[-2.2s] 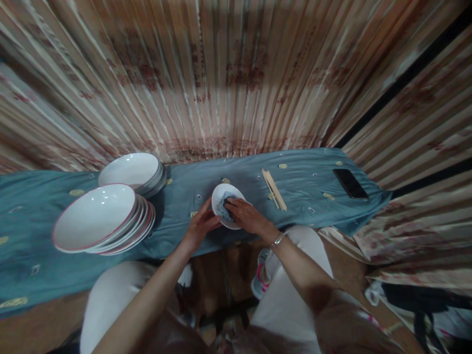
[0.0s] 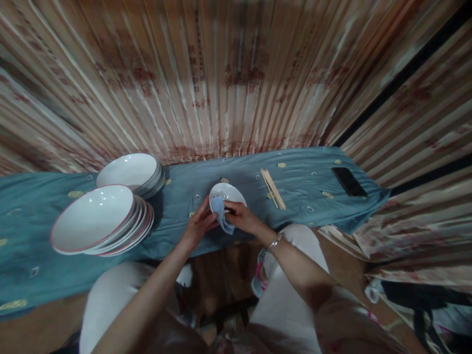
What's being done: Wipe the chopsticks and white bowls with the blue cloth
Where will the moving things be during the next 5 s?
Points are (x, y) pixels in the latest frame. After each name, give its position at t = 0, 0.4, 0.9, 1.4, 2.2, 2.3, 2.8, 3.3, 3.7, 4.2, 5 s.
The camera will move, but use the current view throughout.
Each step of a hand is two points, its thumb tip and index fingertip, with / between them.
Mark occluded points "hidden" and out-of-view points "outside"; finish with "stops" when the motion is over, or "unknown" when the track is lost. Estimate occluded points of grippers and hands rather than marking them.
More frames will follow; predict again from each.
light blue cloth: (221, 213) (218, 201) (227, 191) (234, 201) (228, 222) (225, 219) (219, 208) (222, 204) (228, 209) (230, 222) (223, 199)
right hand: (221, 216)/(211, 211) (220, 208)/(213, 190) (233, 204)/(225, 191) (241, 209)/(235, 207) (230, 224)/(217, 222) (228, 223)/(214, 218) (225, 217)/(211, 206) (230, 213)/(219, 204) (236, 215)/(227, 211) (235, 220)/(226, 223) (224, 204)/(215, 195)

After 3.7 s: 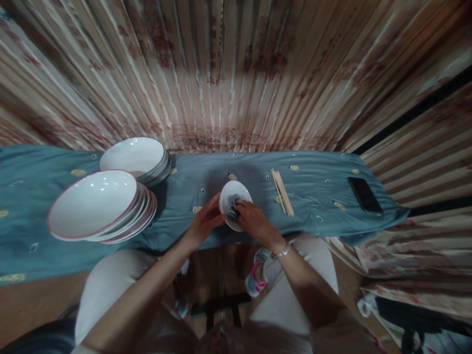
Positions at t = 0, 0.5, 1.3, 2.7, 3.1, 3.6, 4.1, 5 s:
light blue cloth: (233, 207) (235, 222) (231, 198) (246, 215) (242, 231) (231, 231) (224, 214) (226, 201)
right hand: (241, 215)/(232, 210) (240, 221)/(230, 222) (232, 204)/(223, 193) (256, 215)/(248, 209) (250, 228)/(241, 226) (236, 231)/(232, 235) (227, 218)/(222, 220) (225, 211)/(226, 214)

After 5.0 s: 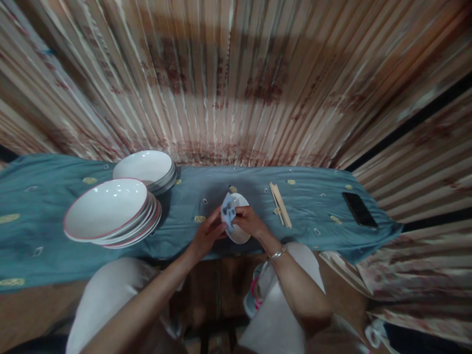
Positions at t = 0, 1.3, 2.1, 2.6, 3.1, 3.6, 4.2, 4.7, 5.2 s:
small white bowl with red flowers: (237, 217) (238, 219) (238, 218) (238, 218) (235, 214) (230, 213) (229, 208) (224, 208) (220, 206)
light blue cloth: (228, 210) (234, 201) (235, 211) (231, 223) (243, 227) (258, 207) (268, 194) (224, 198) (231, 198)
left hand: (228, 223)/(226, 205) (230, 226)/(227, 206) (230, 226)/(227, 206) (230, 225)/(226, 205) (224, 219)/(215, 201) (234, 229)/(237, 228) (228, 217)/(231, 216) (219, 209)/(218, 211) (214, 207)/(216, 208)
right hand: (227, 220)/(227, 223) (231, 207)/(229, 211) (243, 211)/(240, 211) (234, 228)/(232, 229) (246, 231)/(244, 231) (259, 208)/(256, 212) (268, 197)/(267, 198) (219, 218)/(218, 197) (234, 195)/(230, 181)

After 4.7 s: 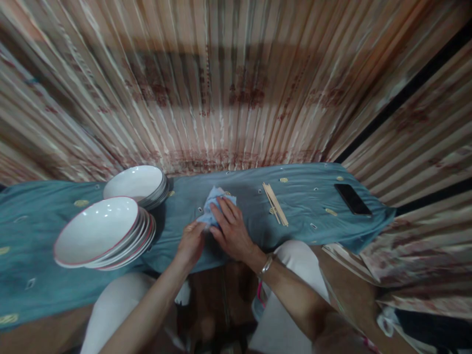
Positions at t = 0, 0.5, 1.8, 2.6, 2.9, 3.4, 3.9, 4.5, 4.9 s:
light blue cloth: (216, 206) (224, 204) hidden (236, 196) (214, 203) (211, 209) (231, 208) (212, 203) (218, 200)
left hand: (212, 217)/(212, 219) (206, 215)/(210, 216) (199, 210)/(203, 210) (214, 212)/(215, 206) (206, 209)/(206, 206) (203, 215)/(204, 215) (197, 214)/(199, 218) (207, 217)/(208, 215) (205, 214)/(209, 216)
right hand: (213, 225)/(210, 205) (226, 201)/(222, 187) unknown

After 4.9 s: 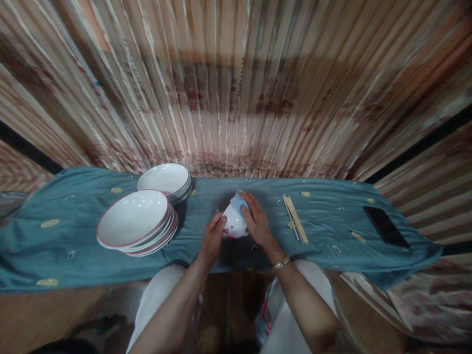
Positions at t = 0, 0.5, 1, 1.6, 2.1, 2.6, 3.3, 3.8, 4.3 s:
light blue cloth: (240, 205) (254, 211) (249, 204) (231, 212) (242, 208) (238, 209) (231, 211) (239, 207) (251, 214)
left hand: (227, 217)/(229, 219) (226, 215)/(226, 220) (225, 217)/(225, 209) (225, 218)/(224, 217) stops
right hand: (243, 208)/(240, 194) (255, 205)/(246, 198) (253, 204)/(249, 195) (232, 224)/(228, 204) (247, 212)/(246, 198) unknown

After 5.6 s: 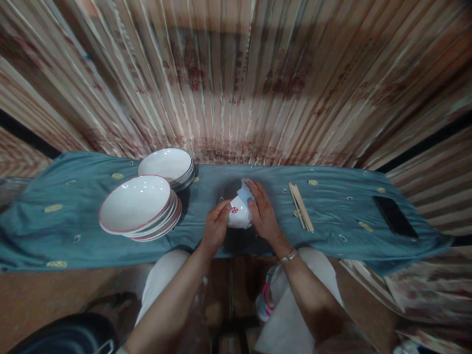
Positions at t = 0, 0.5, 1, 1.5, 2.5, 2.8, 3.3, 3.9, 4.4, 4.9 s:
small white bowl with red flowers: (240, 209) (239, 208) (238, 209) (240, 207) (237, 205) (233, 201) (223, 198) (224, 198) (235, 199) (233, 200)
light blue cloth: (246, 196) (236, 201) (248, 196) (256, 200) (247, 193) (250, 195) (240, 205) (221, 204) (239, 196) (248, 196)
left hand: (233, 205)/(237, 204) (229, 206)/(232, 204) (229, 203)/(230, 205) (228, 202)/(228, 205) (229, 202)/(230, 206) (220, 197)/(221, 198) (206, 194)/(215, 187) (214, 192)/(215, 195) (229, 199)/(228, 201) (221, 197)/(223, 198)
right hand: (250, 202)/(248, 183) (237, 212)/(233, 192) (253, 200)/(251, 184) (259, 197)/(253, 186) (252, 193)/(248, 181) (254, 190)/(246, 183) (237, 213)/(248, 195) (226, 222)/(216, 207) (244, 201)/(243, 183) (254, 193)/(247, 186)

